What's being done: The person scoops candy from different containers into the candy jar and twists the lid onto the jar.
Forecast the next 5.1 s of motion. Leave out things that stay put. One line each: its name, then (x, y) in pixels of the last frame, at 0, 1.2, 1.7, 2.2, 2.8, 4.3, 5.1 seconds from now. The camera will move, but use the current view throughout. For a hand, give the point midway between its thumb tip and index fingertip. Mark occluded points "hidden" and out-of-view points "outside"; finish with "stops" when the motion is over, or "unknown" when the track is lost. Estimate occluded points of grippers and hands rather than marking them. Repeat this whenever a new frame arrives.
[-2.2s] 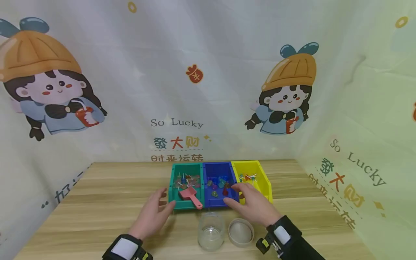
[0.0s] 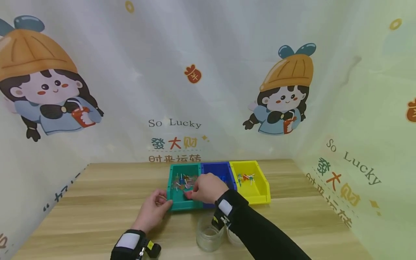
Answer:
small pink plastic scoop: (189, 194) (185, 185) hidden hidden hidden (185, 178) (187, 178)
right hand: (189, 193) (187, 185) (183, 182) unknown

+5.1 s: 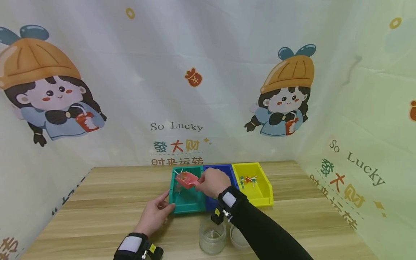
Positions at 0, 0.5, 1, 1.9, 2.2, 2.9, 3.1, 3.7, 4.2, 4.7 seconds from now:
small pink plastic scoop: (189, 181) (194, 181) (203, 183) (224, 186) (229, 189) (241, 194) (242, 194) (239, 202) (235, 211) (232, 212)
scoopful of small wrapped lollipops: (185, 178) (189, 178) (197, 180) (216, 183) (221, 184) (233, 189) (234, 190) (230, 198) (225, 213) (212, 233)
left hand: (170, 192) (170, 192) (170, 192) (176, 188) (185, 197) (207, 219) (209, 221) stops
right hand: (194, 183) (200, 184) (210, 185) (229, 188) (234, 191) (246, 195) (247, 195) (246, 200) (241, 204) (238, 205)

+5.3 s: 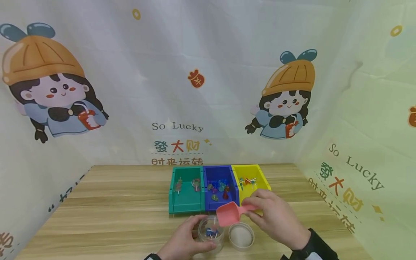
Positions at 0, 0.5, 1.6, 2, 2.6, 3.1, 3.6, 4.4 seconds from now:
small pink plastic scoop: (230, 214) (231, 214) (233, 206) (233, 200) (235, 189) (235, 188) (231, 189) (225, 195)
left hand: (209, 222) (209, 222) (201, 207) (191, 195) (173, 183) stops
right hand: (236, 206) (237, 206) (239, 201) (240, 196) (239, 186) (239, 184) (233, 184) (225, 186)

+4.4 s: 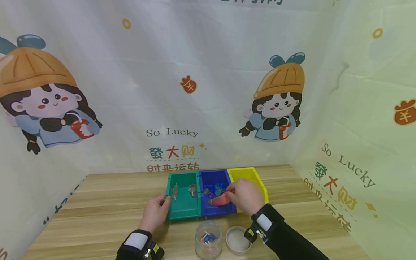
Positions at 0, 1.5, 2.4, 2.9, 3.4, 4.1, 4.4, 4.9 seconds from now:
small pink plastic scoop: (221, 199) (212, 194) (209, 191) (208, 190) (209, 188) (210, 182) (208, 183) (209, 188)
right hand: (221, 190) (212, 193) (210, 188) stops

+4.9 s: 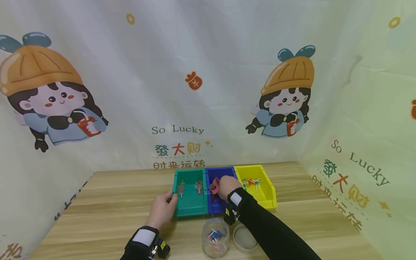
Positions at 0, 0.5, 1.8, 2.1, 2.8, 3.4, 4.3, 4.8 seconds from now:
small pink plastic scoop: (215, 186) (218, 183) (231, 181) (235, 181) (239, 190) (234, 212) (229, 218) (237, 209)
scoopful of yellow and purple candies: (213, 187) (213, 181) (228, 184) (232, 185) (237, 194) (234, 217) (215, 235) (215, 235)
left hand: (173, 187) (173, 187) (174, 187) (179, 191) (204, 221) (210, 225) stops
right hand: (216, 187) (219, 187) (232, 184) (238, 184) (245, 193) (240, 203) (232, 204) (242, 198)

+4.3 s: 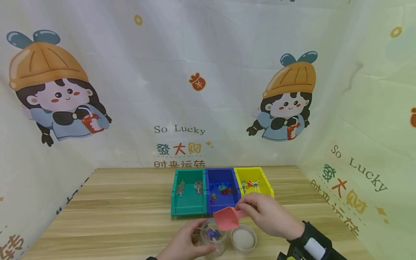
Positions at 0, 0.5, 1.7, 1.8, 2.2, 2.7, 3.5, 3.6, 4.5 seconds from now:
small pink plastic scoop: (228, 218) (236, 209) (254, 185) (256, 184) (262, 185) (264, 189) (254, 196) (253, 195) (247, 189)
left hand: (209, 226) (208, 225) (171, 182) (171, 182) (174, 188) (175, 191) (175, 193) (175, 193) (174, 187)
right hand: (231, 204) (241, 198) (260, 178) (261, 177) (264, 180) (264, 183) (255, 195) (254, 195) (244, 190)

